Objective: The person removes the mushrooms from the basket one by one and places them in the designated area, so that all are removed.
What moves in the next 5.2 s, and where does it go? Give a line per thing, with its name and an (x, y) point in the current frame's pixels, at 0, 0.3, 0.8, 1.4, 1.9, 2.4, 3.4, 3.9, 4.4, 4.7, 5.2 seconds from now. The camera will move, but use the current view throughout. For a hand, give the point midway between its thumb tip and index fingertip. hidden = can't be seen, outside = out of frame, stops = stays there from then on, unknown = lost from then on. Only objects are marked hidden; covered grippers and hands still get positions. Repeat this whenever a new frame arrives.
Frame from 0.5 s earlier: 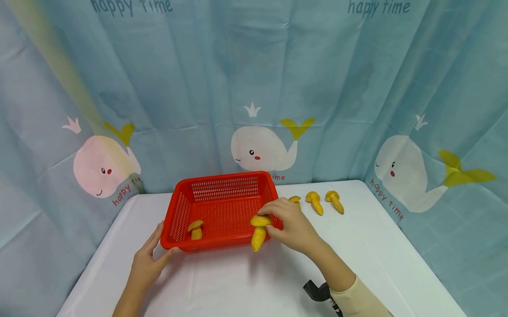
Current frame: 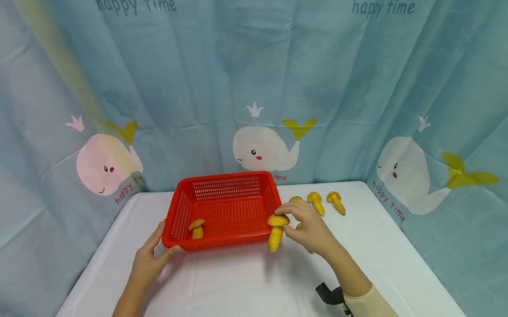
yellow mushroom: (277, 232) (283, 229) (300, 218) (321, 212) (326, 214) (327, 219) (327, 229) stops
right hand: (274, 221) (280, 220) (298, 210) (320, 203) (324, 206) (325, 212) (324, 223) (325, 224) (324, 223) (322, 219) (320, 210)

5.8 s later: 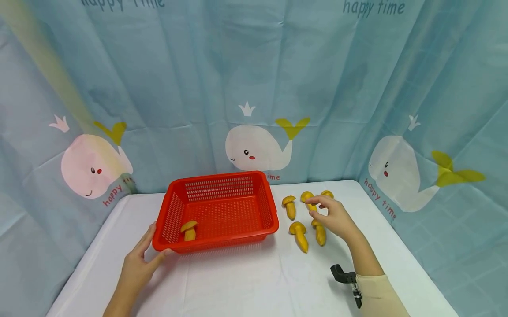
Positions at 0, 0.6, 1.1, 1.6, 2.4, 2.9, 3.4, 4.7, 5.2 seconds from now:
right hand: (303, 209) (287, 212) (266, 205) (236, 204) (191, 214) (179, 215) (175, 216) (182, 229) (183, 229)

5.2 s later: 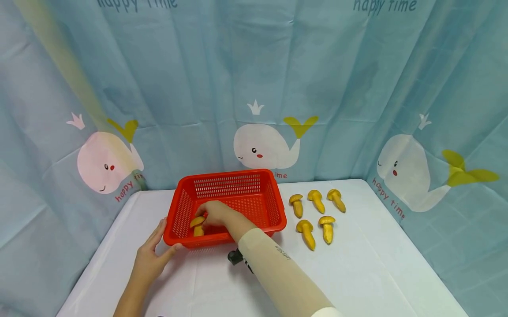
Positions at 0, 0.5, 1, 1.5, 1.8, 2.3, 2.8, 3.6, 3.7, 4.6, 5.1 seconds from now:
yellow mushroom: (198, 227) (198, 227) (195, 222) (195, 221) (200, 219) (209, 221) (221, 230) (258, 241) (261, 241) (293, 224) (312, 217)
right hand: (192, 225) (190, 223) (189, 217) (189, 213) (195, 211) (207, 211) (220, 220) (259, 231) (263, 231) (297, 214) (315, 209)

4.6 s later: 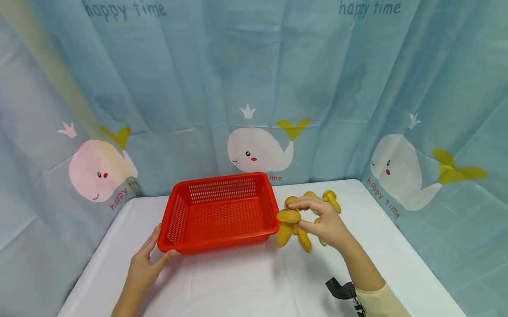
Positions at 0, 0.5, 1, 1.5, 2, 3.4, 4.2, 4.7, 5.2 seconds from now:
yellow mushroom: (287, 226) (306, 218) (323, 216) (335, 215) (341, 217) (346, 226) stops
right hand: (290, 216) (308, 211) (324, 208) (335, 206) (342, 209) (346, 217) stops

